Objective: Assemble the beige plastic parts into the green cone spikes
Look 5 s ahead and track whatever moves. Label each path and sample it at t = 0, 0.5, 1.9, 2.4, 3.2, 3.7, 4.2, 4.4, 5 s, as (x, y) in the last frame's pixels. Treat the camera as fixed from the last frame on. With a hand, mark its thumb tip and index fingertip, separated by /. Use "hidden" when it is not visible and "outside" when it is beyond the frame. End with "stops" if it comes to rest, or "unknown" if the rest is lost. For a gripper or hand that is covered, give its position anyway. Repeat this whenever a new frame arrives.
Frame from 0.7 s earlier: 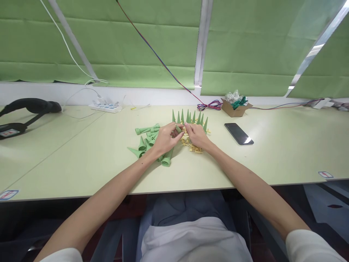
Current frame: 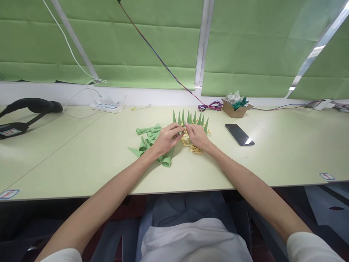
green cone spike: (179, 130) (180, 129) (177, 129) (177, 133) (181, 128) (166, 117) (165, 121) (168, 120) (168, 120)
left hand: (183, 134)/(187, 132) (182, 134)/(187, 133) (182, 131)/(180, 135) (177, 137)/(177, 138) (193, 148)/(186, 154) stops
right hand: (185, 123)/(191, 134) (184, 123)/(189, 135) (186, 121)/(189, 130) (178, 133)/(181, 133) (185, 121)/(187, 124) (167, 113)/(165, 114) (169, 114)/(167, 118) stops

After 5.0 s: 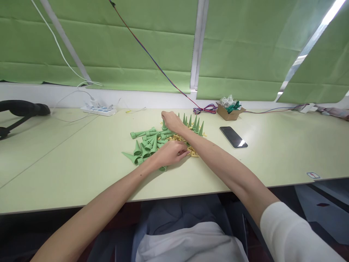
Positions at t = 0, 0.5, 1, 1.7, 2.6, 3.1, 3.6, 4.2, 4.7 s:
green cone spike: hidden hidden (165, 132) (167, 131) (168, 125) (169, 128) (169, 129) stops
left hand: (189, 151)/(182, 158) (189, 151)/(182, 158) (188, 151)/(181, 158) (188, 151)/(183, 157) (174, 124)/(173, 137) (175, 125)/(169, 135) (173, 128)/(172, 127) (171, 124)/(170, 130) (170, 124)/(171, 130)
right hand: (166, 118)/(163, 120) (164, 119)/(164, 120) (167, 130)/(168, 128) (171, 130)/(171, 128) (177, 129)/(177, 130) (174, 132)/(175, 133) (179, 137)/(179, 139) (177, 145)/(180, 146) (177, 145)/(176, 141)

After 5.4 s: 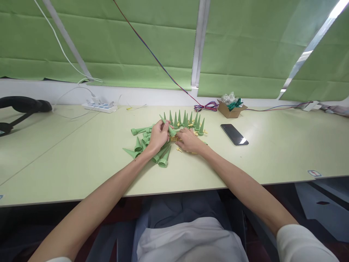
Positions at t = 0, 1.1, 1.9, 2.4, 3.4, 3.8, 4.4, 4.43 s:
small beige plastic part: hidden (177, 136) (179, 125) (178, 125) (178, 125) (177, 125) (175, 128) (175, 128)
right hand: (177, 142)/(177, 140) (175, 141)/(176, 138) (180, 125)/(180, 127) (179, 126)/(179, 128) (179, 126)/(179, 129) (176, 127)/(177, 126) (177, 128)/(179, 135) (177, 128)/(180, 135)

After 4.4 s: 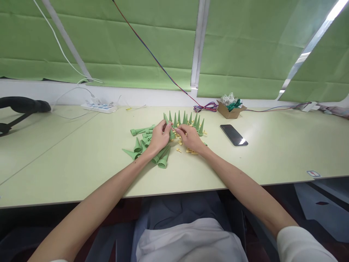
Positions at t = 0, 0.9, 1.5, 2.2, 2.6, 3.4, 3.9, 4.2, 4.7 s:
green cone spike: (170, 130) (173, 126) (175, 130) (176, 122) (174, 126) (176, 125) (175, 125) (175, 126) (177, 129)
small beige plastic part: (174, 129) (178, 125) (179, 125) (182, 122) (179, 125) stops
left hand: (172, 123)/(173, 126) (171, 119)/(170, 133) (179, 124)/(173, 135) (177, 125)/(174, 130) (174, 119)/(174, 131) (178, 127)/(177, 125) (172, 119)/(171, 132) (177, 121)/(175, 136) (181, 126)/(176, 133)
right hand: (176, 129)/(180, 135) (181, 124)/(182, 130) (181, 123)/(183, 130) (183, 121)/(185, 129) (181, 124)/(181, 130) (182, 122)/(187, 131) (182, 123)/(184, 130) stops

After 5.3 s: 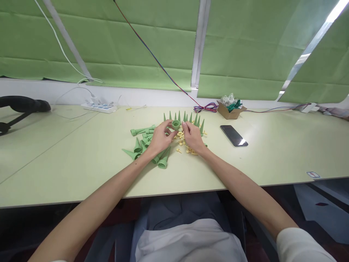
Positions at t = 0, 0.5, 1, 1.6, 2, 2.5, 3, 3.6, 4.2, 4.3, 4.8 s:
green cone spike: (176, 124) (174, 129) (175, 125) (177, 126) (179, 131) (177, 126) (176, 128) (176, 126) (178, 124) (177, 126) (180, 131)
left hand: (178, 131)/(176, 126) (175, 118)/(173, 131) (182, 131)/(177, 129) (177, 124)/(174, 130) (181, 126)/(177, 134) (180, 131)/(177, 127) (176, 120)/(172, 131) (180, 128)/(176, 131) (178, 128)/(174, 126) (176, 126)/(174, 130) (182, 128)/(176, 135)

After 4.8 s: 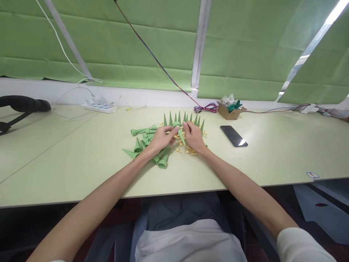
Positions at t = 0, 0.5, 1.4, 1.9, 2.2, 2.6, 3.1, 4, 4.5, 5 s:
green cone spike: (180, 132) (176, 126) (177, 126) (177, 124) (179, 126) (180, 131) (178, 126) (178, 131) (178, 123) (177, 127)
left hand: (182, 128)/(176, 136) (180, 131)/(177, 127) (182, 128)/(178, 133) (179, 130)/(177, 125) (178, 123)/(176, 133) (182, 127)/(178, 134) (183, 133)/(178, 128) (181, 126)/(177, 133) (179, 129)/(177, 125) (177, 121)/(176, 134)

